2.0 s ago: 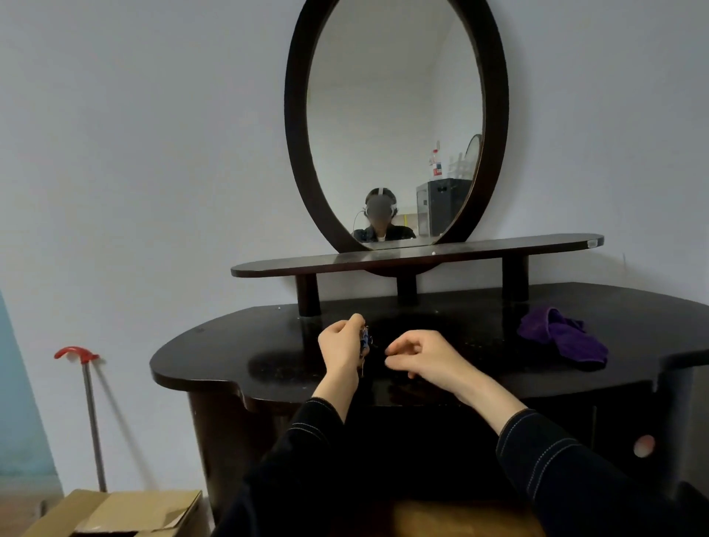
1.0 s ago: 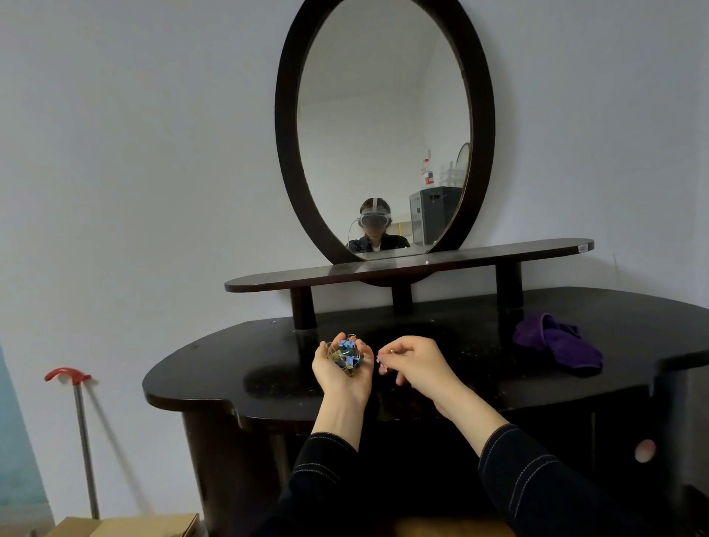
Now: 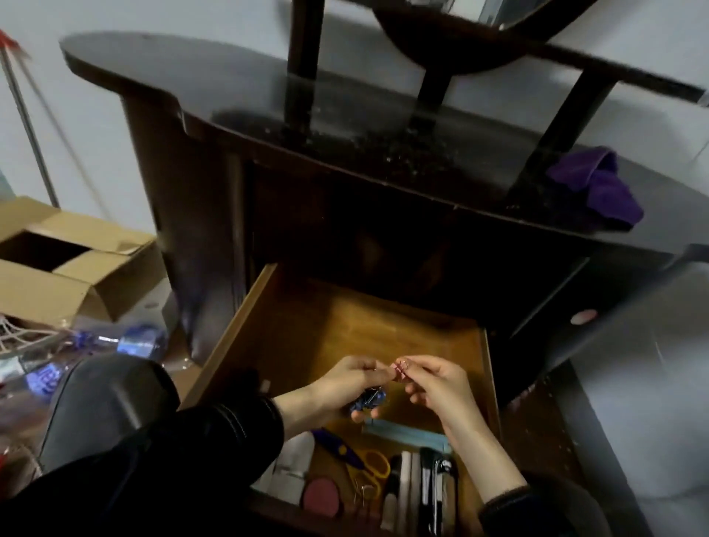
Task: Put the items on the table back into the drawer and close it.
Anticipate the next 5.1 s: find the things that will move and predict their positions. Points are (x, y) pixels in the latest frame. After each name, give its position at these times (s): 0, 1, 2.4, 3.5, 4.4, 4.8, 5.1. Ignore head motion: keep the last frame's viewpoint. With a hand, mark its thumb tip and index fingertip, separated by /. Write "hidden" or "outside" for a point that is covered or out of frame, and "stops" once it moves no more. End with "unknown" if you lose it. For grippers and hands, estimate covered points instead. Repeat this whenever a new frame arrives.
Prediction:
bunch of colorful binder clips: (369, 399) (344, 390) (353, 415) (348, 394) (344, 384) stops
pink binder clip: (399, 370) (385, 415) hidden (381, 417) stops
yellow binder clip: hidden hidden (378, 391) (396, 421) stops
blue binder clip: hidden hidden hidden hidden (381, 386) (417, 408) (411, 422)
left hand: (397, 374)/(394, 383) (357, 373)/(361, 377) (368, 361)/(378, 406) (356, 379)/(363, 388) (358, 375)/(365, 373) (357, 377)/(369, 378) (357, 377)/(369, 378)
right hand: (401, 367)/(394, 362) (387, 402)/(382, 403) (374, 382)/(377, 383) (374, 383)/(374, 380) (389, 381)/(387, 368) (429, 395)/(414, 389) (424, 400)/(409, 400)

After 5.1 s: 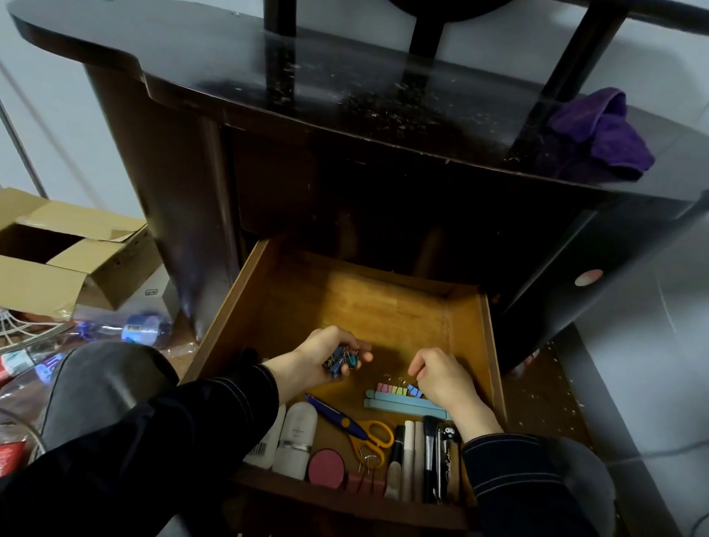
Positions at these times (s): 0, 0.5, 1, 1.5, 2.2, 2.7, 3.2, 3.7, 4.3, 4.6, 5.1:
bunch of colorful binder clips: (342, 360) (343, 359) (343, 359) (355, 377) (343, 372) (343, 363) (345, 363) (356, 367) stops
pink binder clip: hidden hidden hidden (375, 365) (425, 376) (428, 396) stops
teal binder clip: hidden hidden hidden hidden hidden hidden hidden (367, 359) (447, 380) (444, 394) (442, 398)
left hand: (357, 350)/(369, 350) (357, 350)/(371, 351) (358, 349)/(372, 352) (373, 330)/(388, 369) (363, 353)/(374, 367) (355, 352)/(368, 361) (354, 350)/(371, 360) (365, 354)/(380, 362) stops
right hand: (427, 369)/(411, 370) (426, 369)/(412, 370) (422, 374)/(404, 372) (378, 353)/(376, 346) (431, 360)/(424, 356) (432, 368)/(429, 375) (429, 372)/(425, 374) (376, 361)/(375, 359) (455, 362)/(447, 359) (450, 371)/(447, 374) (446, 373)/(445, 383)

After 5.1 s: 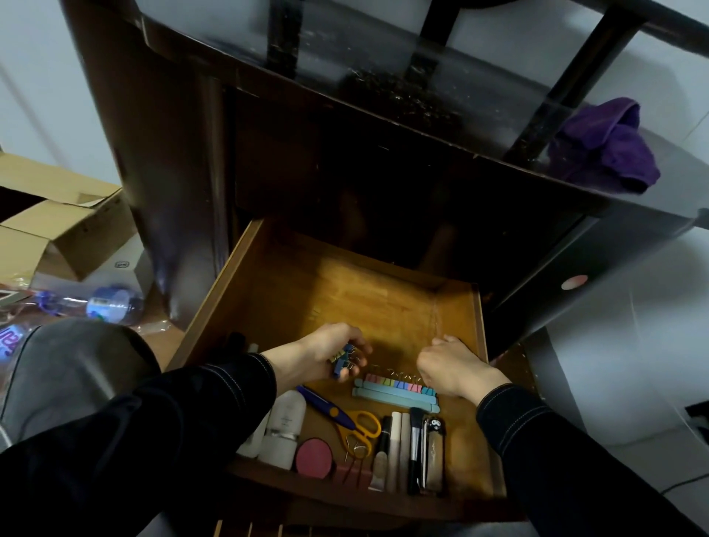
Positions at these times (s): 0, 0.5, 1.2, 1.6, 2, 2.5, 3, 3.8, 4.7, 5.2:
bunch of colorful binder clips: (345, 359) (343, 357) (349, 356) (346, 361) (347, 358) (339, 351) (336, 348) (335, 347) (333, 346) (340, 352)
blue binder clip: hidden (343, 365) (354, 365) (370, 354) (378, 354) (378, 345) (378, 362) (368, 369) (373, 371) hidden
teal binder clip: hidden hidden hidden (344, 366) (346, 359) (336, 352) (333, 351) (331, 351) (330, 350) (340, 358)
left hand: (360, 345)/(367, 354) (353, 338)/(364, 344) (364, 330)/(362, 324) (369, 348)/(370, 354) (370, 355)/(376, 351) (359, 342)/(358, 339) (353, 337)/(355, 338) (346, 333)/(354, 340) (345, 333)/(353, 339) (349, 325)/(359, 343)
right hand: (434, 366)/(432, 376) (389, 341)/(384, 340) (362, 359)/(359, 350) (383, 345)/(381, 338) (384, 340)/(380, 337) (386, 334)/(384, 337) (381, 349)/(376, 352) (371, 352)/(368, 353) (379, 353)/(374, 358) (360, 340)/(360, 329)

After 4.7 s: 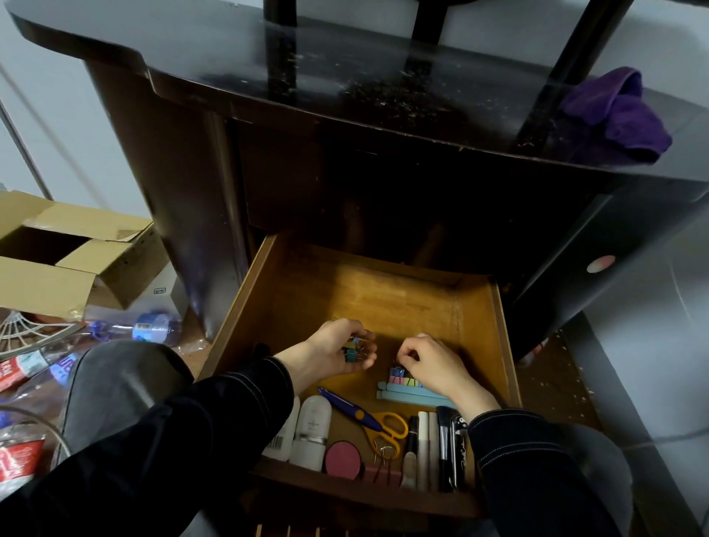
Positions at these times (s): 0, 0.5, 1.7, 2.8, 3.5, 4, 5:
yellow binder clip: hidden (357, 348) (391, 349) (411, 368) stops
blue binder clip: hidden hidden (366, 350) (359, 345) (360, 345) (374, 339) (403, 326)
teal binder clip: (351, 354) (361, 361) (361, 364) (352, 357) (353, 356) (364, 363) (363, 357)
left hand: (364, 336)/(372, 341) (367, 328)/(379, 345) (386, 343)/(389, 346) (371, 338)/(376, 342) (369, 337)/(376, 342) (377, 326)/(382, 345) (388, 330)/(392, 342)
right hand: (401, 354)/(396, 360) (378, 342)/(377, 331) (394, 338)/(394, 329) (425, 357)/(415, 364) (420, 359)/(413, 365) (375, 354)/(373, 347) (412, 322)/(407, 326)

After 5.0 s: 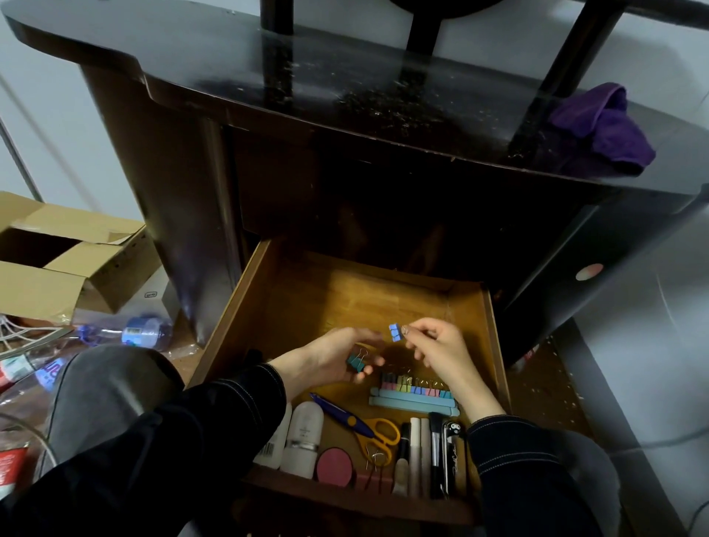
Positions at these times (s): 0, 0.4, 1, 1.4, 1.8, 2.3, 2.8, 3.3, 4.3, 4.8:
blue binder clip: (395, 332) (385, 356) (414, 355) (419, 375) (417, 382) stops
teal binder clip: (356, 363) (353, 363) (350, 361) (350, 364) (352, 364) (370, 364) (418, 345) (436, 371) (434, 382) (432, 382)
left hand: (381, 336)/(385, 348) (382, 347)/(381, 351) (372, 337)/(370, 348) (367, 342)/(369, 352) (367, 342)/(370, 353) (371, 319)/(382, 339) (372, 336)/(374, 353) (383, 355)/(376, 357) (388, 358)/(379, 359) (389, 358)/(380, 360)
right hand: (405, 328)/(400, 332) (394, 333)/(390, 335) (418, 345)/(414, 346) (432, 359)/(422, 365) (427, 363)/(422, 369) (373, 357)/(371, 347) (421, 340)/(420, 343) (444, 356)/(441, 364) (442, 368)/(437, 377) (447, 368)/(438, 375)

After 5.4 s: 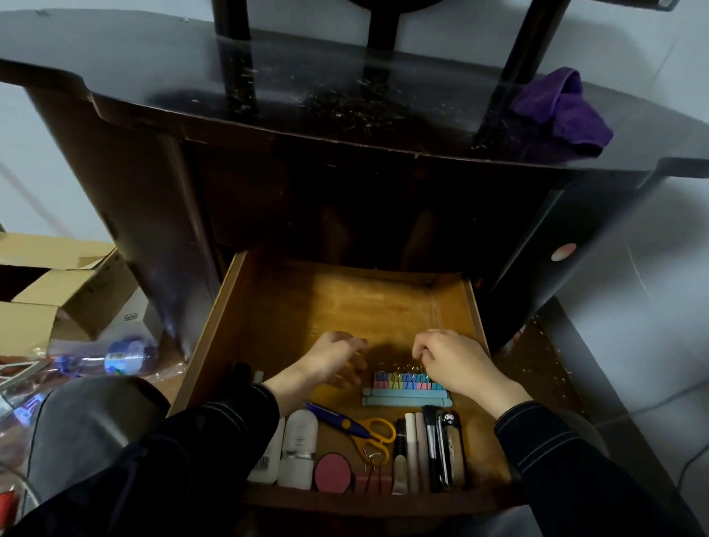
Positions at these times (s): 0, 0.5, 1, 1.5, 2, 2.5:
wooden drawer: (346, 379) (346, 379) (351, 379) (354, 354) (353, 330) (355, 317)
left hand: (366, 341)/(367, 352) (333, 413)/(335, 418) (313, 517)/(296, 492) (329, 448)/(311, 428) (330, 365)/(318, 351) (317, 400)/(301, 343)
right hand: (425, 349)/(413, 354) (386, 460)/(384, 465) (384, 515)/(388, 487) (392, 453)/(394, 431) (385, 373)/(391, 353) (375, 402)/(418, 357)

